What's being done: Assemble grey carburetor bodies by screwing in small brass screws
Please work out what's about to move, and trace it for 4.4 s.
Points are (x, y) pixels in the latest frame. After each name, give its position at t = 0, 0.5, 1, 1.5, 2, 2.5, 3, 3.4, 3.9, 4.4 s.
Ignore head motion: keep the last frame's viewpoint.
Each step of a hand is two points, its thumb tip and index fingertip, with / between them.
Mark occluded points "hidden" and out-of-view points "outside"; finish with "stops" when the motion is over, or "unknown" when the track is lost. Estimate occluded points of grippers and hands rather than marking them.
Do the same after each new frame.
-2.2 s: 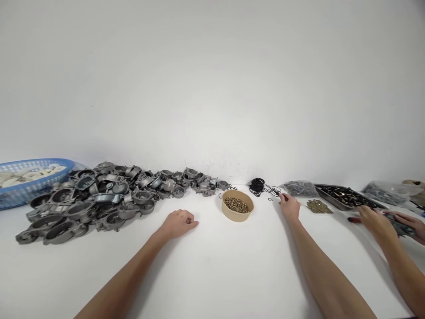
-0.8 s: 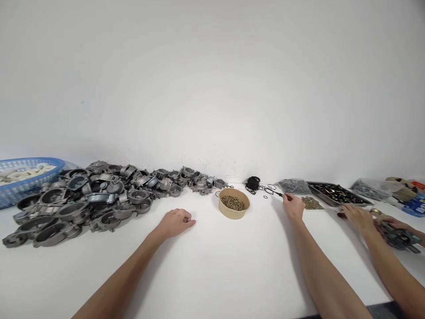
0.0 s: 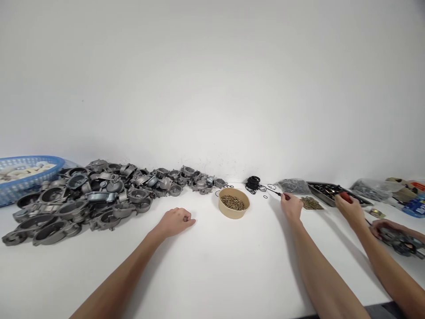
red-handled screwdriver: (281, 194) (281, 194) (280, 195) (275, 193) (272, 192) (276, 188) (275, 179) (267, 181) (208, 204) (210, 203)
small bunch of black O-rings: (264, 188) (264, 188) (264, 188) (260, 184) (260, 184) (267, 181) (271, 181) (265, 184) (195, 211) (181, 204)
left hand: (194, 219)/(183, 225) (194, 219)/(182, 225) (194, 219)/(182, 225) (194, 219)/(182, 225) (194, 219)/(182, 225) (194, 219)/(182, 225) (194, 219)/(182, 226) (194, 218)/(185, 227) (209, 213)/(204, 190) (193, 210)/(189, 202)

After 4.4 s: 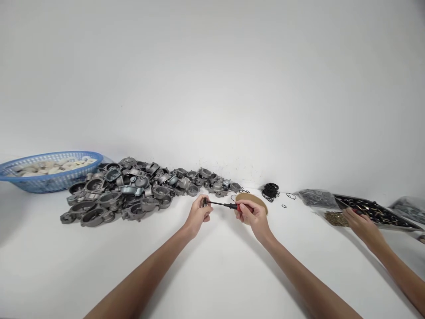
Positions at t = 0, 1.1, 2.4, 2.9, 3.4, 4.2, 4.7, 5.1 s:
red-handled screwdriver: (230, 206) (226, 213) (223, 218) (223, 218) (223, 218) (226, 215) (233, 209) (234, 209)
small bunch of black O-rings: (205, 203) (204, 210) (274, 181) hidden hidden hidden hidden hidden
left hand: (212, 210)/(208, 202) (205, 212)/(207, 210) (211, 218)/(212, 198) (208, 217)/(208, 198) (208, 218)/(210, 205) (209, 217)/(213, 215) (216, 221)/(220, 216) (210, 219)/(215, 215)
right hand: (240, 205)/(236, 204) (231, 219)/(226, 218) (278, 181)/(280, 187) (282, 183)/(284, 185) (265, 185)/(263, 186) (230, 218)/(226, 218) (238, 211)/(234, 210) (241, 212)/(237, 210)

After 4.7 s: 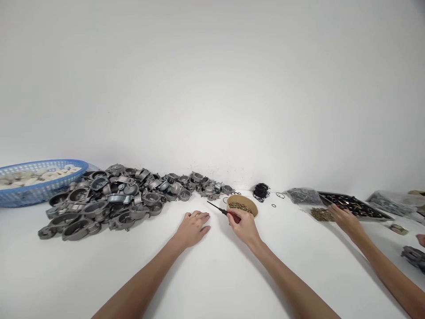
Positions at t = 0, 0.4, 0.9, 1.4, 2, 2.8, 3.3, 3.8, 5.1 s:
red-handled screwdriver: (224, 212) (226, 212) (227, 215) (227, 216) (226, 219) stops
left hand: (209, 225)/(213, 220) (203, 223)/(208, 220) (200, 219)/(203, 216) (200, 221)/(204, 218) (200, 221)/(206, 219) (195, 222)/(200, 215) (193, 220)/(194, 223) (197, 222)/(199, 226) (200, 232)/(204, 235)
right hand: (230, 214)/(226, 213) (233, 214)/(228, 213) (235, 217)/(230, 216) (234, 218)/(230, 217) (233, 220)/(229, 219) (231, 225)/(225, 221) (228, 225)/(225, 222) (229, 224)/(226, 225) (231, 223)/(232, 223)

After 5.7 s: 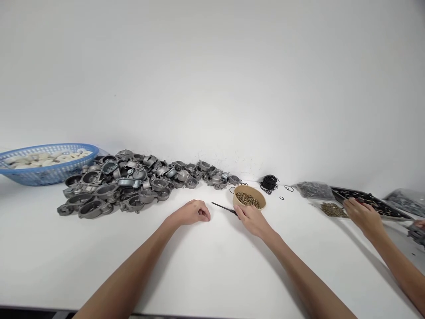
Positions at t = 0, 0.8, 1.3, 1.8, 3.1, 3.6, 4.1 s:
red-handled screwdriver: (232, 211) (231, 223) (232, 223) (229, 214) hidden (229, 214) (229, 214)
grey carburetor body: hidden (110, 214) (110, 214) (110, 214) (175, 217) (206, 210) (204, 210)
left hand: (209, 219)/(210, 221) (205, 218)/(204, 223) (116, 239)/(124, 222) (203, 198)/(200, 199) (179, 222)/(181, 204) (210, 220)/(214, 202) (210, 225)/(210, 199)
right hand: (237, 209)/(240, 217) (279, 211)/(280, 218) (337, 191)/(326, 197) (279, 210)/(276, 205) unknown

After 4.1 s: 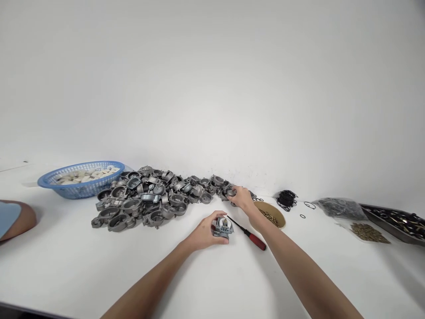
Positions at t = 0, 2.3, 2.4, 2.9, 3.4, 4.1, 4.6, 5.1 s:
grey carburetor body: (222, 227) (228, 232) (231, 233) stops
grey carburetor cover: (230, 191) (230, 226) (231, 223) (231, 223) (231, 223) (232, 225) stops
small brass screw: hidden hidden hidden (232, 230) (225, 233) (226, 233) (225, 229) (223, 227)
small brass screw: hidden hidden (258, 210) (235, 230) (243, 250) (239, 222) (240, 225) (240, 226)
left hand: (228, 244)/(227, 215) (225, 241)/(222, 204) (225, 231)/(222, 201) (234, 230)/(236, 230) (224, 230)/(227, 232) (226, 233)/(228, 235) (223, 229)/(225, 231) (222, 226)/(224, 228)
right hand: (229, 196)/(231, 192) (262, 209)/(258, 210) (257, 209)/(254, 210) (235, 231)/(232, 230) (251, 250)/(245, 256) (240, 220)/(238, 221) (240, 223)/(241, 223) (240, 227)/(241, 227)

